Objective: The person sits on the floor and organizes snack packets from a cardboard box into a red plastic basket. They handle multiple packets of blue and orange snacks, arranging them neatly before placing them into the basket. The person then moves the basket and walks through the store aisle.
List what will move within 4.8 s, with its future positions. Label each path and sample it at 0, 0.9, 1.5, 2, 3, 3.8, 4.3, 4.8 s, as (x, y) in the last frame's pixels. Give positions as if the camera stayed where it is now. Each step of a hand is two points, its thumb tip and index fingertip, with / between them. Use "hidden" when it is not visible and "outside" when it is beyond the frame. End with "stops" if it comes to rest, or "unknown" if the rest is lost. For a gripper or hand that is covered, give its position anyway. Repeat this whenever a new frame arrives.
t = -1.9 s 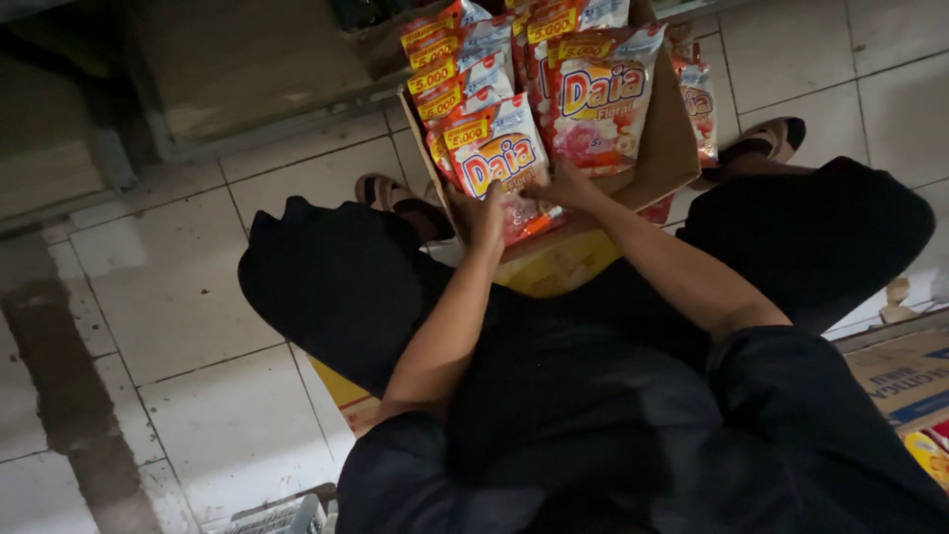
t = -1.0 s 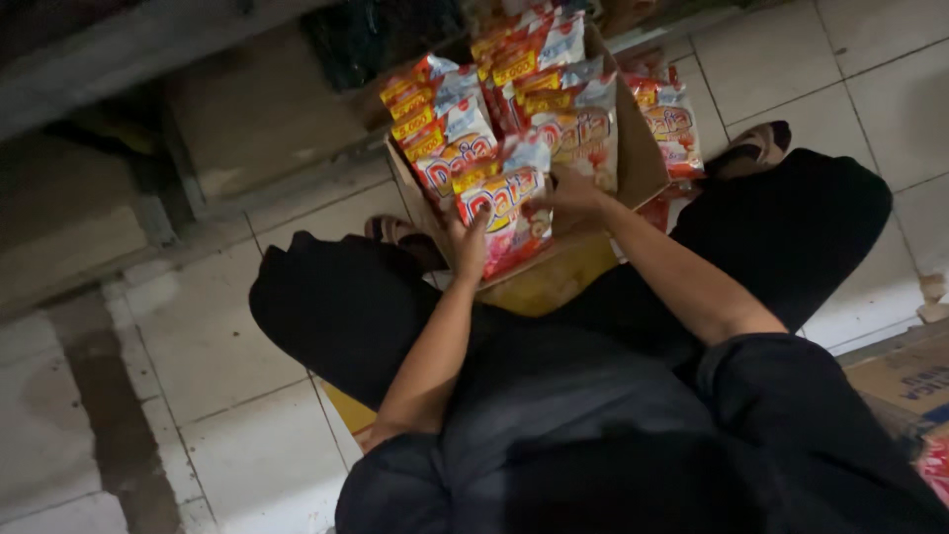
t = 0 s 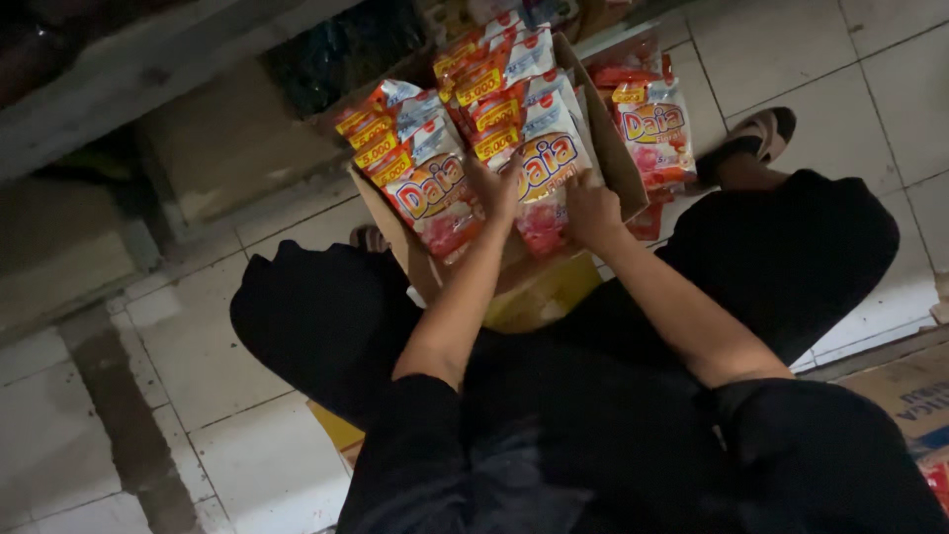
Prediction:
bunch of orange Daia packets: (652, 131) (652, 131) (652, 131) (652, 131) (649, 130) (705, 102) (524, 183) (464, 261)
left hand: (515, 154)/(485, 144) (514, 119)/(468, 102) (456, 107)/(425, 102) (507, 113)/(483, 90) (517, 124)/(451, 116) (514, 138)/(441, 135) (505, 249)/(477, 208) (436, 269)/(449, 250)
right hand: (562, 228)/(578, 178) (567, 187)/(571, 167) (565, 205)/(571, 194) (551, 217)/(564, 189) (623, 171)/(645, 134) (735, 114)/(729, 92) (554, 237)/(549, 183) (487, 289)/(493, 227)

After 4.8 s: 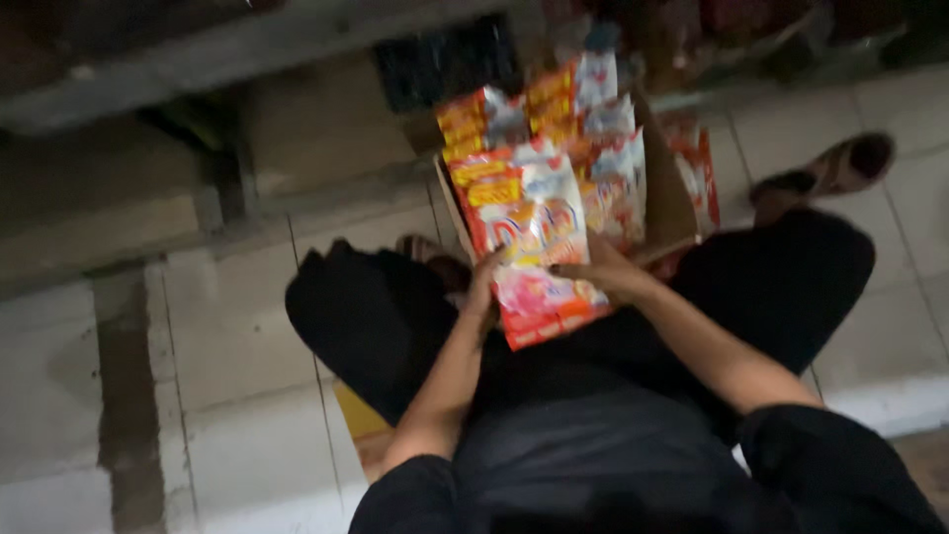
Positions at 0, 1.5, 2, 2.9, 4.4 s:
bunch of orange Daia packets: (531, 245) (504, 214) stops
bunch of orange Daia packets: (684, 181) (684, 181) (669, 179) (649, 179) (674, 171)
left hand: (503, 249)/(513, 240) (570, 234)/(544, 191) (681, 216)/(673, 168) (691, 217)/(683, 170) (695, 207)/(691, 160)
right hand: (552, 270)/(562, 220) (721, 187)/(718, 183) (672, 216)/(675, 205) (671, 179)/(677, 171) (683, 194)/(682, 197)

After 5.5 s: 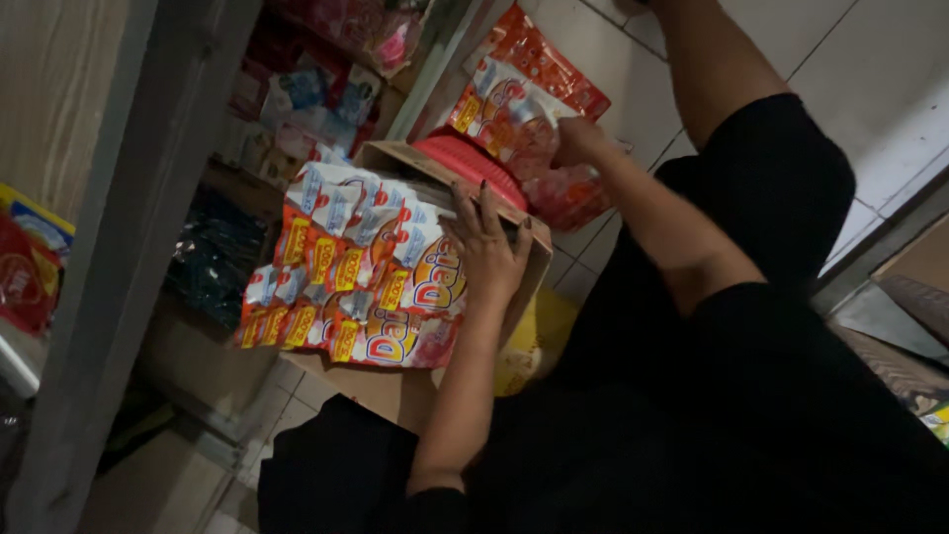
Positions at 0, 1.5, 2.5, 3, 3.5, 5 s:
bunch of orange Daia packets: (515, 122) (387, 307) (413, 349) (427, 314) (399, 356) (385, 354)
left hand: (527, 219)/(482, 181) (331, 411)/(337, 368) (358, 396)/(356, 367) (374, 369)/(371, 347) (427, 371)/(367, 384) (448, 349)/(397, 322)
right hand: (554, 164)/(563, 131) (402, 338)/(377, 298) (461, 356)/(434, 345) (457, 332)/(447, 305) (454, 309)/(430, 267) (483, 291)/(487, 285)

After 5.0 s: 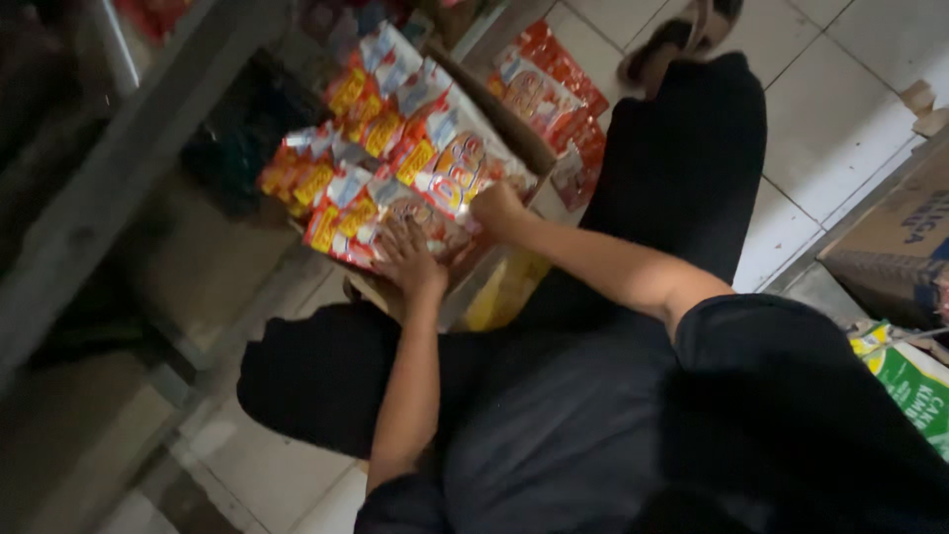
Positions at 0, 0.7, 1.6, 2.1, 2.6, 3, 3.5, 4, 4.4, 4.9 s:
bunch of orange Daia packets: (531, 101) (516, 94) (535, 93) (532, 76) (578, 57) (590, 79) (338, 218) (357, 195) (421, 243) (410, 265)
bunch of orange Daia packets: hidden hidden hidden hidden (585, 115) (491, 179) (412, 289) (332, 239) stops
left hand: (448, 257)/(406, 218) (541, 180)/(510, 141) (540, 184)/(508, 149) (543, 184)/(511, 152) (540, 175)/(511, 133) (517, 203)/(469, 156) (398, 242)/(349, 249) (399, 248)/(356, 236) (382, 248)/(354, 242) (354, 262)/(353, 243)
right hand: (485, 219)/(489, 215) (539, 126)/(559, 87) (563, 116)/(566, 112) (545, 94)/(558, 100) (605, 76)/(605, 67) (600, 82)/(589, 48) (415, 242)/(423, 214) (404, 173)/(409, 157) (470, 235)/(473, 201) (451, 262)/(452, 227)

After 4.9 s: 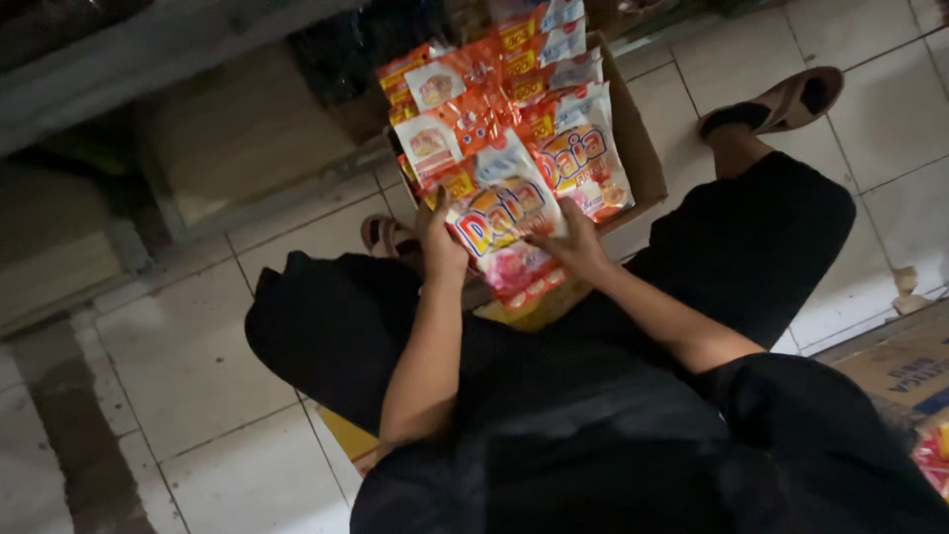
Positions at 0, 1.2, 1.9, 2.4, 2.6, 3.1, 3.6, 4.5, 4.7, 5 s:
bunch of orange Daia packets: (501, 220) (581, 157) stops
bunch of orange Daia packets: (452, 145) (452, 145) (477, 181) (444, 248) (444, 199) (597, 209) (686, 175) (560, 165) (483, 183) (474, 180)
orange Daia packet: (452, 82) (452, 82) (452, 82) (452, 82) (452, 82) (452, 82) (480, 146) (469, 195) hidden hidden
left hand: (443, 193)/(444, 176) (504, 236)/(517, 191) (522, 242)/(475, 207) (540, 254)/(492, 232) (480, 243)/(457, 229) (508, 159)/(496, 139) (465, 165)/(433, 154) (460, 191)/(439, 166) (418, 193)/(394, 173) (446, 209)/(406, 193)
right hand: (528, 236)/(543, 204) (587, 228)/(592, 216) (493, 173)/(516, 122) (474, 269)/(483, 252) (458, 286)/(451, 252) (623, 213)/(600, 203) (685, 181)/(666, 184) (590, 180)/(578, 154) (512, 201)/(528, 147) (496, 261)/(473, 229)

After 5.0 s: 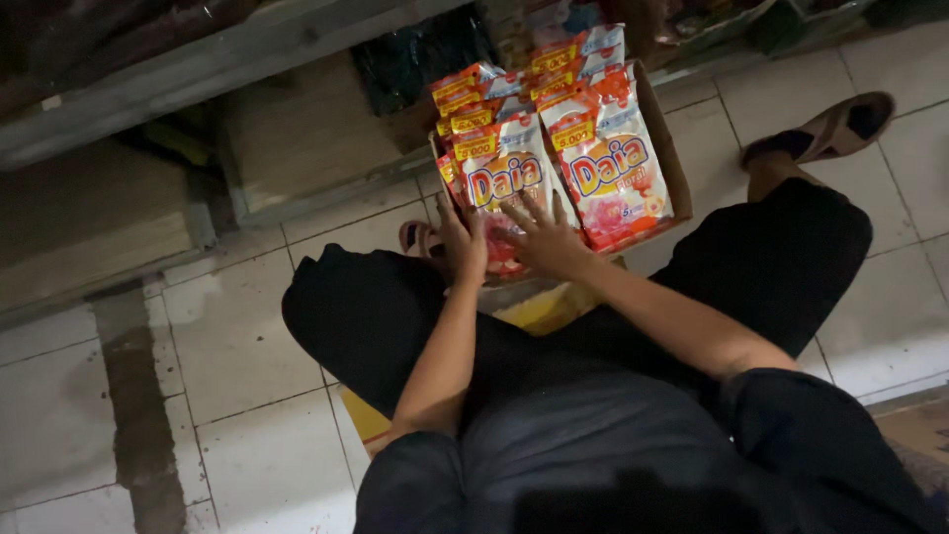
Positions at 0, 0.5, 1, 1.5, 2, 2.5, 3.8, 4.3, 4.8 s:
cardboard box: (560, 175) (553, 183) (557, 184) (440, 226) (289, 190) (261, 199) (322, 131) stops
red plastic basket: hidden hidden hidden (567, 185) (567, 185) (567, 185) (533, 200) (642, 144) (937, 111)
left hand: (474, 210)/(440, 192) (466, 224)/(445, 217) (454, 223)/(451, 223) (340, 272)/(338, 272) (233, 145)/(224, 142) (319, 280)/(316, 273) (463, 205)/(469, 213) (511, 265)/(470, 207) (654, 284)/(594, 117)
right hand: (517, 263)/(498, 230) (642, 148)/(650, 115) (627, 163)/(637, 162) (574, 196)/(578, 191) (407, 254)/(399, 256) (392, 291)/(393, 276) (592, 160)/(611, 190) (846, 178)/(890, 157) outside

